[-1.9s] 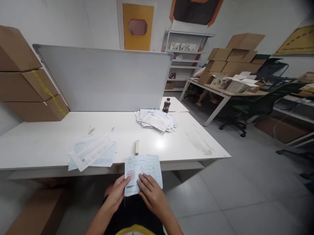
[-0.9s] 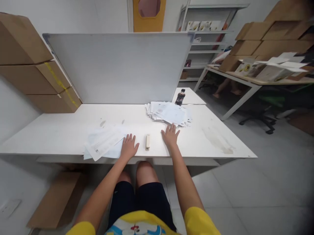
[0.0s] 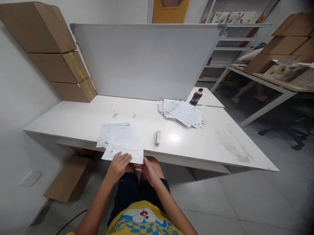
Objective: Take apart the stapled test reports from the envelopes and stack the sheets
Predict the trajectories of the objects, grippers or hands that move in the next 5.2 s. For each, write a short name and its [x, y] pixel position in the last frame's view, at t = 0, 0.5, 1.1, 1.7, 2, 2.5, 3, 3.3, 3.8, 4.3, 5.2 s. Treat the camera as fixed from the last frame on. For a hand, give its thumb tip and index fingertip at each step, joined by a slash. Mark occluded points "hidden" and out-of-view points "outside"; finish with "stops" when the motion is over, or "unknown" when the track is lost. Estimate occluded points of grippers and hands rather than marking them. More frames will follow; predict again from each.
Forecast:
white printed sheet: [125, 149] [137, 152] [143, 152] [147, 165] [150, 166] [162, 167] [166, 169] [167, 168] [168, 162] [172, 159] [173, 160]
blue report sheet: [115, 133] [115, 133] [111, 135] [139, 181] [143, 189] [151, 185] [154, 186] hidden hidden hidden hidden
left hand: [125, 163]/[134, 158] [120, 159]/[122, 150] [119, 149]/[119, 141] [124, 155]/[123, 153] [133, 158]/[136, 159] [146, 158]/[146, 152] [150, 161]/[149, 149] [151, 157]/[147, 146] [154, 153]/[150, 143] [156, 151]/[151, 141] [158, 152]/[154, 142]
right hand: [145, 158]/[138, 156] [145, 156]/[144, 154] [157, 154]/[155, 153] [159, 165]/[157, 164] [162, 166]/[161, 160] [175, 168]/[173, 165] [180, 168]/[180, 164] [182, 168]/[181, 162] [183, 161]/[184, 161] [190, 162]/[188, 161] [190, 165]/[190, 159]

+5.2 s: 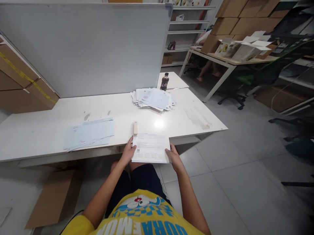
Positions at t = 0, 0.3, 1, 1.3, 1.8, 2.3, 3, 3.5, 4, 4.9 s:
white printed sheet: [151, 148] [151, 148] [151, 146] [152, 146] [165, 103] [150, 101] stops
blue sheet with black logo: [95, 131] [95, 131] [95, 131] [95, 131] [95, 131] [95, 131] [113, 142] [118, 151] [124, 160] [142, 142]
blue cover sheet with red stamp: hidden hidden hidden hidden hidden hidden [78, 142] [81, 140] [83, 141] [128, 149]
left hand: [137, 145]/[133, 136] [138, 146]/[133, 136] [135, 140]/[137, 132] [135, 140]/[137, 132] [139, 138]/[136, 126] [140, 139]/[137, 128] [105, 157]/[111, 152] [96, 153]/[98, 147] [92, 151]/[93, 151] [115, 160]/[105, 153]
right hand: [166, 148]/[166, 143] [166, 149]/[166, 142] [166, 148]/[166, 142] [166, 147]/[167, 141] [177, 113]/[182, 108] [163, 115]/[171, 112] [141, 164]/[140, 163] [128, 161]/[128, 158] [137, 167]/[135, 163] [141, 152]/[139, 149]

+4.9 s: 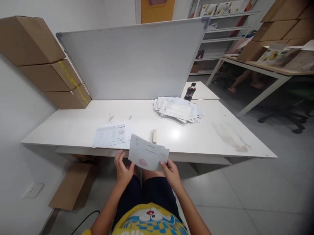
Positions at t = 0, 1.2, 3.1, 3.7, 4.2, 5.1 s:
blue cover sheet with red stamp: [148, 155] [168, 156] hidden [175, 112] stops
blue report sheet with table: [110, 136] [110, 136] [110, 136] [114, 142] [120, 153] [133, 165]
blank white sheet: hidden hidden hidden hidden [115, 136] [117, 145]
left hand: [133, 162]/[126, 153] [146, 150]/[149, 142] [122, 188]/[130, 180] [124, 154]/[126, 147] [125, 163]/[131, 159] [122, 166]/[125, 158]
right hand: [161, 161]/[158, 156] [187, 164]/[185, 157] unknown

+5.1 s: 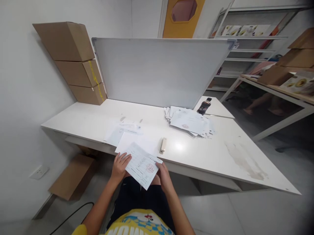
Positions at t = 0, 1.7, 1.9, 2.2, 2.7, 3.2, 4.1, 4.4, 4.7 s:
blue report sheet with table: [143, 165] [136, 198] [135, 195] [158, 168] [156, 171] [155, 194] hidden hidden hidden
blank white sheet: [128, 144] [155, 186] [156, 185] [156, 185] [153, 191] [153, 196] [171, 175] [176, 171] [177, 170]
left hand: [129, 164]/[133, 157] [131, 182]/[135, 178] [131, 181]/[135, 179] [130, 183]/[135, 178] [130, 182]/[128, 172] [134, 193]/[136, 178] [153, 170]/[153, 163] [158, 170]/[159, 165] [161, 169]/[160, 161]

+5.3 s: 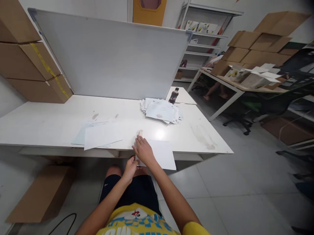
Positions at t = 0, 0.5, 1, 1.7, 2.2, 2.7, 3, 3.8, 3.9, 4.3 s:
blank white sheet: [159, 155] [158, 153] [139, 155] [173, 101] [161, 110] stops
report sheet with table and white back: [102, 136] [102, 136] [102, 136] [102, 137] [101, 144] [133, 171] [140, 166] [135, 166] [141, 164] [128, 147]
blue cover sheet with red stamp: hidden hidden hidden hidden hidden [94, 139] [93, 138] [99, 152] [115, 164] [125, 166]
left hand: [141, 159]/[141, 156] [141, 158]/[140, 154] [129, 164]/[128, 160] [107, 148]/[106, 138] [96, 159]/[105, 150] [121, 174]/[124, 169] [109, 153]/[104, 145] [104, 165]/[108, 159] [120, 179]/[127, 174] [130, 191]/[136, 185]
right hand: [133, 146]/[134, 138] [134, 146]/[134, 140] [144, 171]/[139, 156] [172, 117]/[169, 111] [160, 144]/[163, 138] [140, 180]/[141, 172] [149, 170]/[150, 166] [143, 168]/[142, 165] [143, 165]/[139, 161] [139, 171]/[139, 167]

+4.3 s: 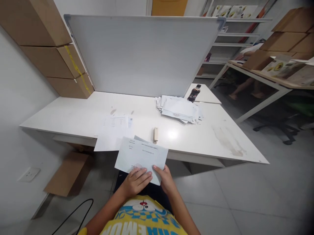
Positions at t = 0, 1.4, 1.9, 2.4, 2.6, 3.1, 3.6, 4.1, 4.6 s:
blue cover sheet with red stamp: [141, 159] [156, 136] [156, 141] [167, 156] [169, 157] [171, 151] [174, 151] [176, 150] [178, 152]
left hand: [144, 183]/[150, 178] [137, 138]/[136, 135] [142, 144]/[141, 140] [151, 157]/[152, 158] [152, 158]/[151, 161] [158, 153]/[155, 157] unknown
right hand: [154, 166]/[154, 162] [167, 138]/[165, 138] [169, 148]/[168, 140] [181, 165]/[180, 155] [182, 167]/[181, 156] [184, 155]/[187, 146] [154, 144]/[149, 136] stops

